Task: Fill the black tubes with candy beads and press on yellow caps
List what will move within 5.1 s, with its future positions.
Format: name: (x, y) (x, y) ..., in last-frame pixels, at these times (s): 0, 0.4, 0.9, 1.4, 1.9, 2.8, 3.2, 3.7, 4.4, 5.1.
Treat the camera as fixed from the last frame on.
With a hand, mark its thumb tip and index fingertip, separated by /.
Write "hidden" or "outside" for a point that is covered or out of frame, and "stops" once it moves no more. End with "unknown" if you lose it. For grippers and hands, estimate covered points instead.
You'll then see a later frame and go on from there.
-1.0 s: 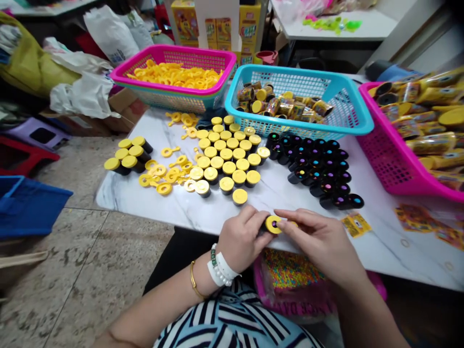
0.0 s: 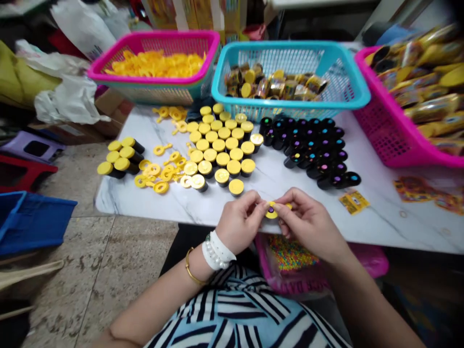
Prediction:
black tube: (267, 212) (266, 215) (264, 215) (264, 214) (259, 181) (258, 172) stops
yellow cap: (271, 211) (271, 214) (269, 213) (268, 213) (262, 175) (261, 166) stops
black tube: hidden hidden hidden hidden hidden (329, 184) (315, 182) (282, 205) (278, 212) (280, 213)
yellow cap: hidden hidden hidden hidden hidden (345, 213) (327, 209) (301, 216) (286, 211) (288, 211)
left hand: (268, 210)/(266, 215) (275, 221)/(274, 204) (275, 220)/(272, 209) (268, 221)/(265, 215) (171, 212)/(165, 197) (325, 207)/(316, 191) (326, 194)/(313, 179) (287, 213)/(278, 196) (282, 217)/(285, 208) (293, 217)/(289, 202)
right hand: (273, 209)/(278, 212) (284, 211)/(278, 206) (265, 209)/(270, 204) (269, 224)/(264, 208) (259, 182)/(263, 171) (344, 209)/(340, 198) (332, 205)/(323, 190) (307, 213)/(300, 209) (289, 206)/(288, 203) (289, 207)/(292, 209)

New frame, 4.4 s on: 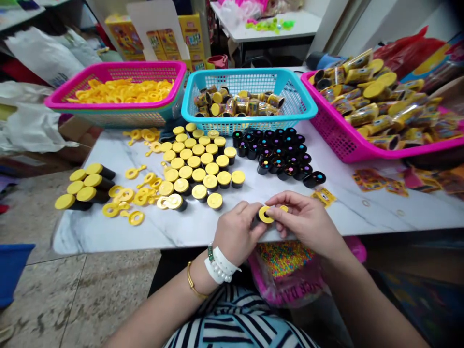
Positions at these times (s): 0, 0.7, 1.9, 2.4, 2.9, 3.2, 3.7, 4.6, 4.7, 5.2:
black tube: (260, 217) (260, 218) (242, 202) (235, 189) stops
yellow cap: (266, 215) (266, 215) (250, 198) (236, 182) stops
black tube: (315, 179) (315, 179) (315, 179) (315, 179) (315, 179) (315, 179) (280, 213) (276, 218) (276, 219) (277, 225)
yellow cap: hidden hidden hidden (168, 244) (295, 207) (353, 172) (301, 200) (280, 214) (280, 214) (281, 220)
left hand: (264, 221)/(265, 211) (272, 219)/(268, 205) (194, 241)/(191, 224) (173, 259)/(176, 248) (289, 220)/(288, 197) (296, 201)/(290, 180) (286, 219)/(288, 205) (287, 220)/(289, 231) (286, 221)/(290, 226) (286, 227)/(283, 214)
right hand: (266, 210)/(266, 207) (267, 210)/(271, 212) (243, 208)/(250, 198) (240, 249)/(237, 240) (299, 211)/(294, 211) (348, 171)/(346, 181) (306, 201)/(298, 202) (283, 213)/(289, 214) (283, 213)/(289, 213) (278, 210)/(283, 210)

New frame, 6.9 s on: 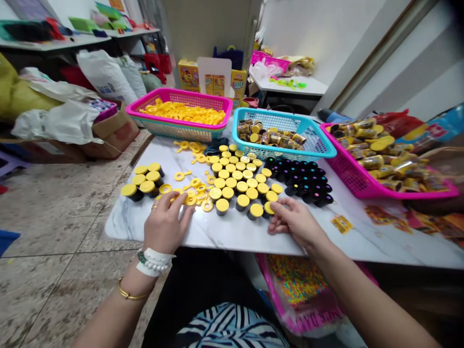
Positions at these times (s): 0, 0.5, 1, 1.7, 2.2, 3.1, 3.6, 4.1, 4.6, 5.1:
yellow cap: (270, 208) (259, 204) stops
black tube: hidden (327, 199) (327, 199) (327, 199) (308, 223) (309, 222) (304, 224) (308, 227) (304, 226) (304, 226)
yellow cap: hidden (175, 202) (235, 248) (333, 214) (325, 229) (312, 224) (312, 224) (313, 222) (311, 225) (309, 224)
left hand: (191, 207)/(186, 194) (196, 209)/(188, 197) (226, 241)/(234, 230) (327, 224)/(317, 205) (308, 232)/(305, 221) (311, 218)/(310, 228) (308, 232)/(312, 229) (312, 233)/(312, 231) (310, 234)/(310, 232) (310, 234)/(308, 230)
right hand: (269, 203)/(276, 205) (277, 209)/(279, 213) (281, 247)/(274, 243) (331, 207)/(323, 201) (327, 223)/(320, 222) (312, 215)/(314, 221) (314, 218)/(315, 222) (304, 222)/(309, 223) (325, 218)/(317, 221) (309, 222)/(309, 223)

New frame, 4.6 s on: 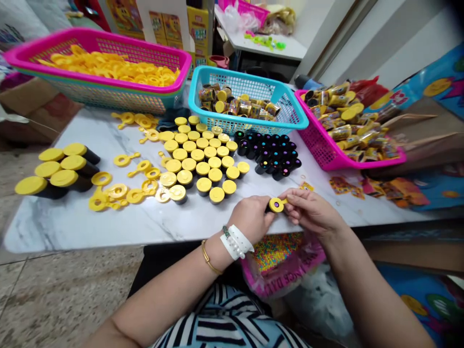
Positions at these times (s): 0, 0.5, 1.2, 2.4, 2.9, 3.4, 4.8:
black tube: (270, 206) (270, 206) (225, 194) stops
yellow cap: (276, 205) (275, 204) (226, 187) stops
black tube: hidden hidden hidden hidden (260, 167) (260, 167) (262, 199)
yellow cap: hidden hidden hidden hidden (205, 217) (266, 196) (266, 199)
small bunch of yellow caps: (116, 196) (116, 196) (116, 196) (142, 217) (128, 205) (124, 217) (124, 217)
left hand: (275, 214)/(275, 212) (275, 214)/(274, 209) (235, 213)/(230, 210) (126, 228)/(129, 207) (152, 218)/(141, 191) (270, 196)/(269, 173) (269, 207)/(269, 198)
right hand: (289, 197)/(282, 200) (274, 203)/(274, 203) (225, 181)/(225, 170) (142, 249)/(130, 230) (204, 243)/(195, 231) (270, 202)/(268, 189) (269, 192)/(268, 193)

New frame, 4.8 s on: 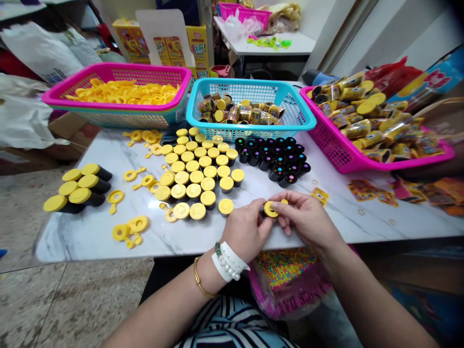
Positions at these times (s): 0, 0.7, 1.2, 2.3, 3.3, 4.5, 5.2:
black tube: (265, 210) (266, 208) (265, 207) (248, 206) (236, 200) stops
yellow cap: (271, 209) (271, 206) (268, 205) (249, 200) (236, 193) stops
black tube: hidden hidden hidden hidden (275, 175) (304, 195) (282, 206)
yellow cap: hidden (272, 215) hidden hidden (281, 237) (295, 223) (302, 204)
left hand: (271, 220)/(272, 210) (270, 201)/(268, 215) (272, 214)/(271, 206) (261, 232)/(251, 198) (276, 182)/(273, 167) (300, 199)/(301, 188) (286, 215)/(290, 201)
right hand: (270, 203)/(271, 204) (269, 207)/(278, 208) (283, 191)/(278, 194) (246, 193)/(252, 200) (282, 248)/(273, 231) (297, 218)/(293, 217) (308, 205)/(303, 201)

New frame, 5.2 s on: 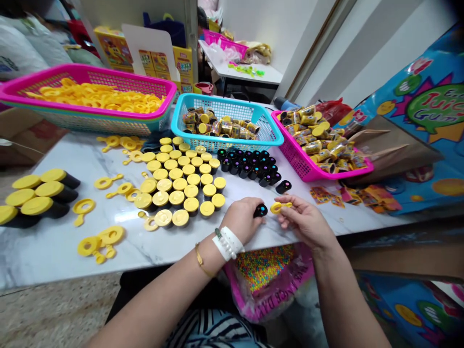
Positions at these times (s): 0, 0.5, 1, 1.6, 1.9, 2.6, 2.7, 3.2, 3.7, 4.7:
black tube: (260, 211) (255, 219) (257, 221) (257, 217) (256, 220) (254, 227) (254, 224) (258, 228) (257, 230) (230, 203)
yellow cap: (276, 208) (261, 217) (261, 218) (261, 215) (261, 218) (259, 224) (259, 222) (261, 225) (257, 228) (232, 197)
left hand: (263, 218)/(266, 206) (260, 223)/(259, 221) (263, 223)/(258, 221) (262, 215)/(264, 219) (263, 224)/(261, 209) (260, 232)/(256, 225) (264, 232)/(257, 222) (263, 236)/(259, 228) (261, 237)/(255, 229) (158, 269)/(151, 245)
right hand: (280, 208)/(277, 205) (259, 212)/(264, 213) (258, 209)/(267, 213) (261, 210)/(268, 213) (262, 211)/(266, 214) (257, 222)/(259, 217) (260, 222)/(261, 219) (253, 224)/(259, 221) (251, 227)/(256, 223) (223, 209)/(232, 196)

